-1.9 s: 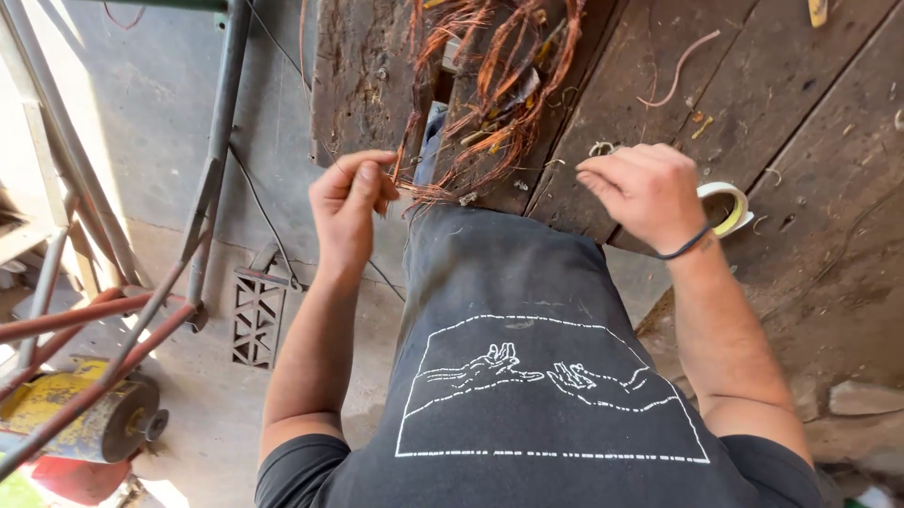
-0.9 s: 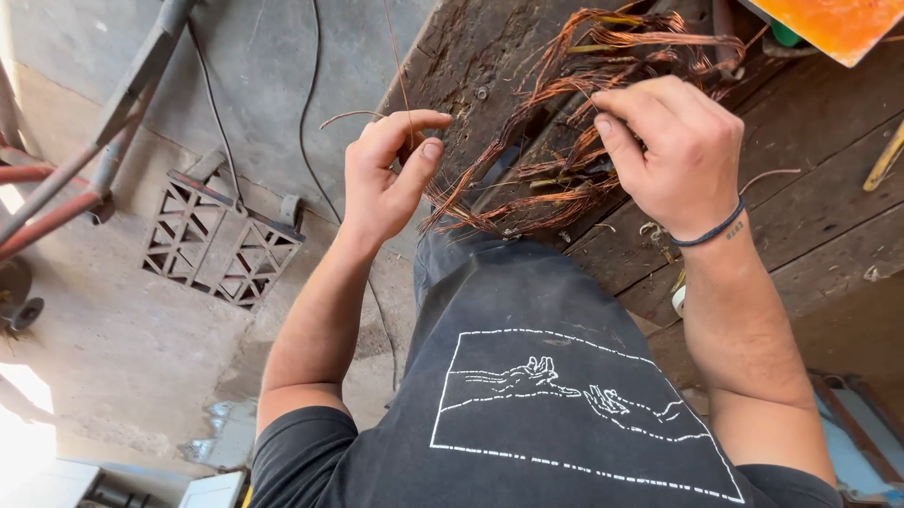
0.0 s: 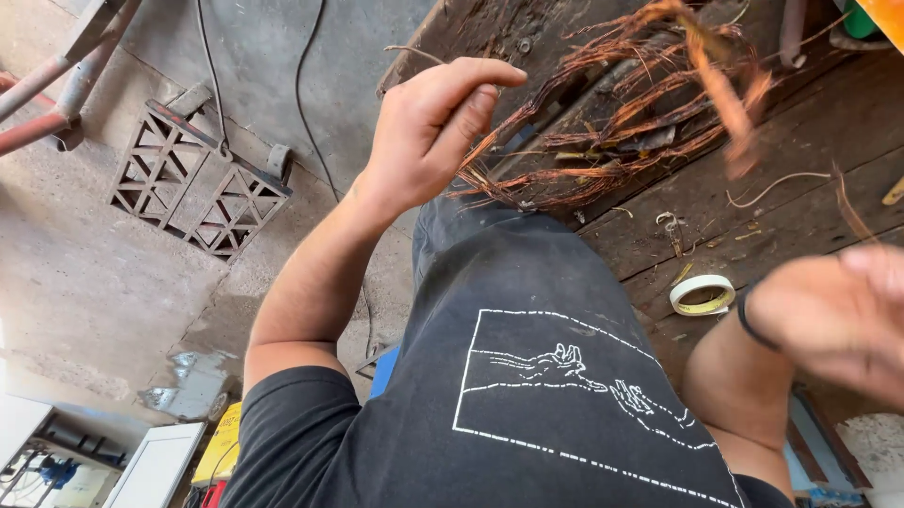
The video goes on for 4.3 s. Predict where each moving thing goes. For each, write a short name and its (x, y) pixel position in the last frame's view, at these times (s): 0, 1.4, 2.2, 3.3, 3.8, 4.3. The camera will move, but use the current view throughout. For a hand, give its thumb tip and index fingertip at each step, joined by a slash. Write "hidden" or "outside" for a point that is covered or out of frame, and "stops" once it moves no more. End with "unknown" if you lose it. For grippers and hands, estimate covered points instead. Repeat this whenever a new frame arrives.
thin copper wire strands: (431, 59) (680, 304) (645, 355) (556, 137) (517, 38) (430, 179)
orange notebook: (884, 17) (884, 17) (884, 17) (884, 17) outside outside
left hand: (495, 99)/(519, 90) (632, 331)/(644, 320) (653, 381)/(656, 382) (577, 125)/(582, 124) (508, 11)/(514, 30) (415, 149)/(437, 145)
right hand: outside/(881, 292) (854, 445)/(872, 427) (652, 361)/(651, 349) outside outside outside

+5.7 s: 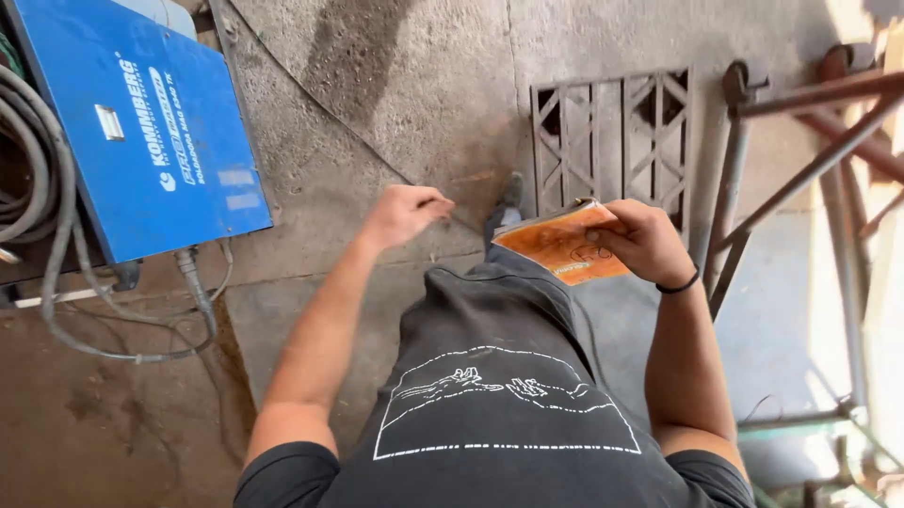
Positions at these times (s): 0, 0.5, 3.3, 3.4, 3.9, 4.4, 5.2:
orange notebook: (568, 244) outside hidden hidden hidden hidden hidden
left hand: (449, 205)/(450, 209) (285, 116)/(296, 122) outside outside unknown
right hand: (589, 235)/(594, 221) outside unknown

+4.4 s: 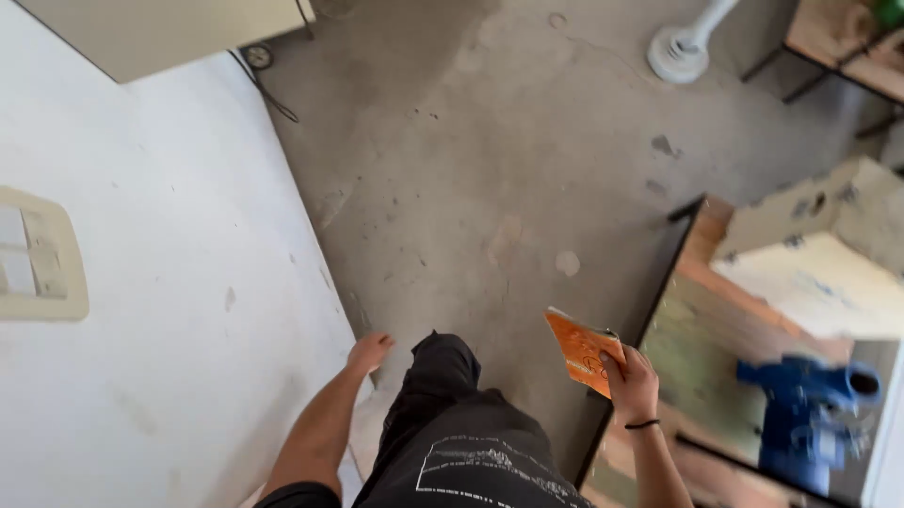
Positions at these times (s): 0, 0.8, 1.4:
orange notebook: (583, 351) (589, 103) outside
left hand: (395, 338)/(391, 341) outside/(425, 4) outside
right hand: (607, 357)/(610, 353) (588, 76)/(600, 80) outside

